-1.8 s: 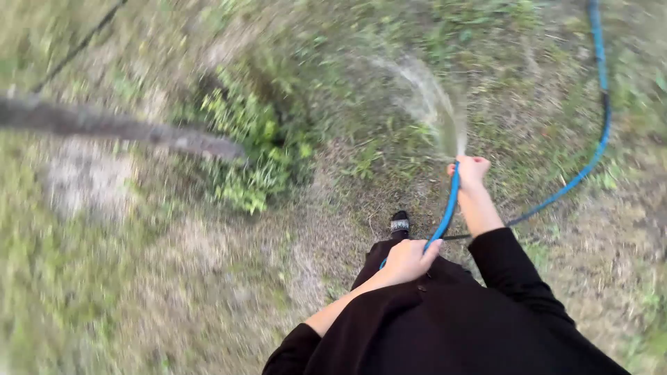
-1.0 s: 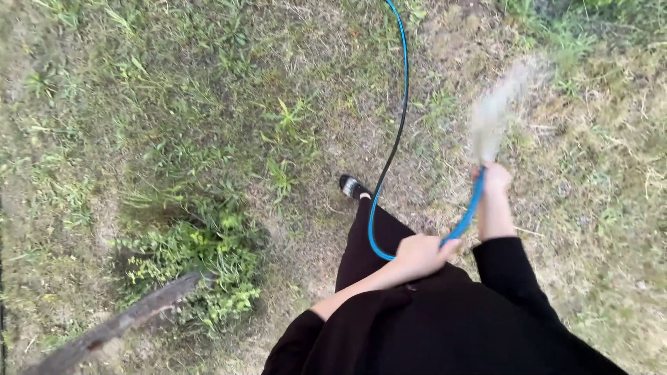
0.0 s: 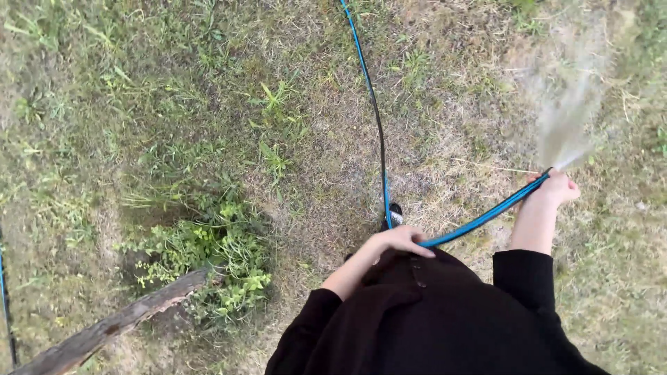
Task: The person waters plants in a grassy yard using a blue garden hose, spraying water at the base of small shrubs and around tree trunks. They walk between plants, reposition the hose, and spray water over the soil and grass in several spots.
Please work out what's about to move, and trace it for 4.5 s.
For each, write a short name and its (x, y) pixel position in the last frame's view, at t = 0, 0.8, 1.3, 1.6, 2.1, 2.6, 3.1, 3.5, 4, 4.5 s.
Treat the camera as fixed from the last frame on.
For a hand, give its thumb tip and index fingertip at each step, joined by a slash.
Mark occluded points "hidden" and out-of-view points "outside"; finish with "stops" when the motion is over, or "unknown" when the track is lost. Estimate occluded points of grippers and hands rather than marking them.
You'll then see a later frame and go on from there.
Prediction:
blue and black garden hose: (459, 232) (348, 305) (318, 372) (379, 349) (418, 360) outside outside outside outside outside
left hand: (428, 257)/(419, 248) (348, 325)/(339, 332) outside outside outside outside outside outside outside outside
right hand: (555, 171)/(567, 178) (371, 183)/(363, 185) (327, 241)/(330, 236) (400, 225)/(388, 225) (446, 226)/(438, 230) (548, 321)/(544, 320) (455, 293)/(450, 295) (457, 298)/(451, 301) (374, 287)/(372, 295) (338, 303)/(337, 307)

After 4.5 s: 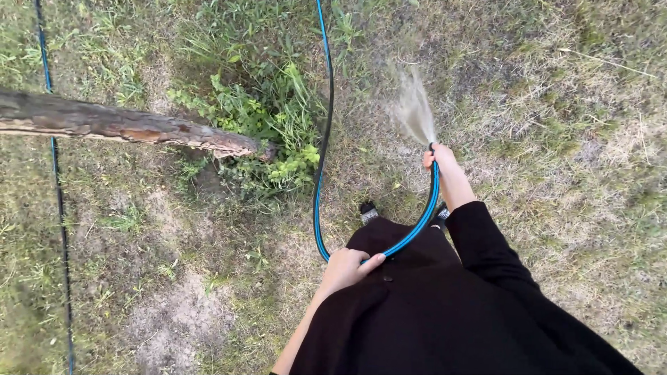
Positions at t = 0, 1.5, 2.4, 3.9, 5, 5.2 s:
blue and black garden hose: (404, 243) (482, 253) (483, 248) (408, 217) (492, 263) (503, 284)
left hand: (382, 259)/(366, 267) (465, 257)/(432, 258) (466, 258)/(435, 255) (385, 240)/(373, 244) (483, 269)/(445, 262) (501, 295)/(460, 271)
right hand: (433, 144)/(430, 149) (587, 160)/(580, 164) (584, 131)/(579, 130) (442, 72)/(439, 77) (586, 227)/(584, 228) (597, 254)/(593, 253)

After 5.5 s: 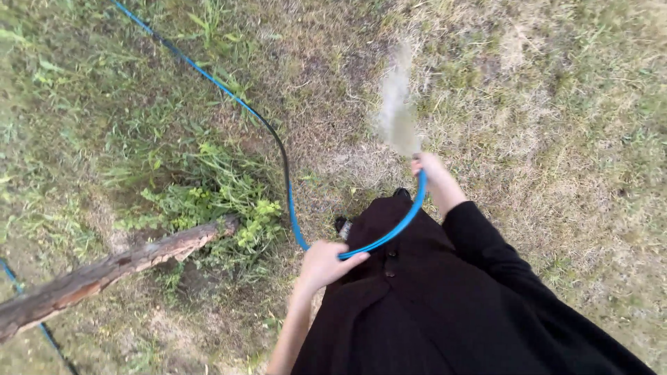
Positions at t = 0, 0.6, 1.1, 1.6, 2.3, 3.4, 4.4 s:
blue and black garden hose: (384, 241) (393, 254) (351, 291) (380, 302) (354, 367) outside outside
left hand: (365, 257)/(340, 264) (370, 273)/(347, 281) (327, 317)/(310, 328) (358, 340)/(353, 338) outside outside outside/(140, 367)
right hand: (415, 153)/(417, 156) (426, 167)/(424, 170) (378, 182)/(375, 186) (392, 179)/(393, 182) (300, 229)/(303, 235) outside outside

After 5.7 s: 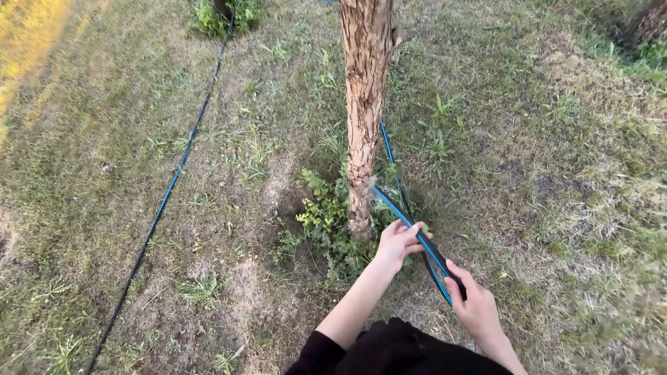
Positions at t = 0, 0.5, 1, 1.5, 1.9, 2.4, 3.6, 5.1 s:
blue and black garden hose: (435, 255) (456, 227) (424, 242) (423, 253) (431, 266) (411, 285) outside outside
left hand: (414, 227)/(414, 223) (409, 252)/(407, 241) (418, 272)/(406, 231) (421, 287)/(414, 246) (433, 304)/(426, 262) (398, 319)/(401, 284) (336, 343)/(343, 360) outside
right hand: (447, 281)/(449, 262) (470, 257)/(476, 240) (438, 266)/(439, 250) (434, 276)/(436, 259) (444, 289)/(445, 273) (420, 311)/(423, 295) outside unknown

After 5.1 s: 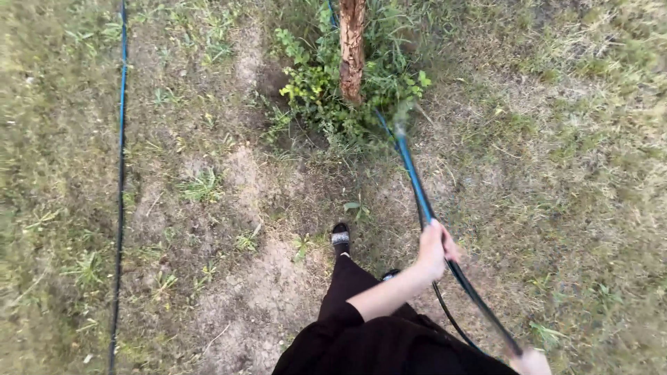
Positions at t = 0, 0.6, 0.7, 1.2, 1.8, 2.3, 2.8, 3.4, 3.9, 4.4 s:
blue and black garden hose: (459, 276) (425, 221) (422, 211) (384, 162) (377, 121) (400, 132) (418, 166) (410, 195) (407, 186) (393, 187)
left hand: (432, 220)/(444, 236) (389, 172)/(401, 182) (390, 166)/(402, 176) (378, 161)/(388, 166) (329, 194)/(339, 206) (350, 203)/(355, 202) (361, 200)/(365, 198) (406, 188)/(385, 161) (404, 179)/(379, 147) (385, 173)/(355, 145)

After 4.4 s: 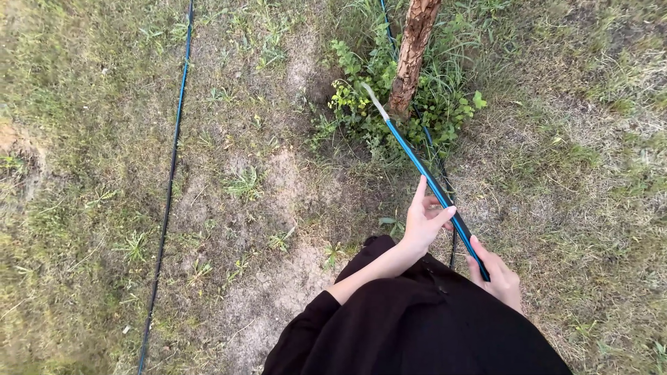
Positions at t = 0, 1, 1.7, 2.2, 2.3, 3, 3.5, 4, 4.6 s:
blue and black garden hose: (459, 224) (424, 204) (425, 204) (432, 211) (434, 211) (485, 246) (487, 240) (484, 234) (478, 247)
left hand: (453, 209)/(420, 175) (431, 218)/(447, 229) (433, 219)/(449, 232) (442, 225)/(457, 238) (441, 225)/(456, 239) (487, 260)/(494, 279) (489, 254)/(496, 276) (486, 248)/(492, 270) (488, 258)/(492, 278)
right hand: (468, 257)/(474, 236) (391, 151)/(391, 144) (394, 148)/(392, 147) (402, 159)/(400, 160) (404, 160)/(403, 161) (490, 191)/(486, 193) (497, 169)/(497, 170) (498, 165)/(498, 163) (458, 196)/(454, 199)

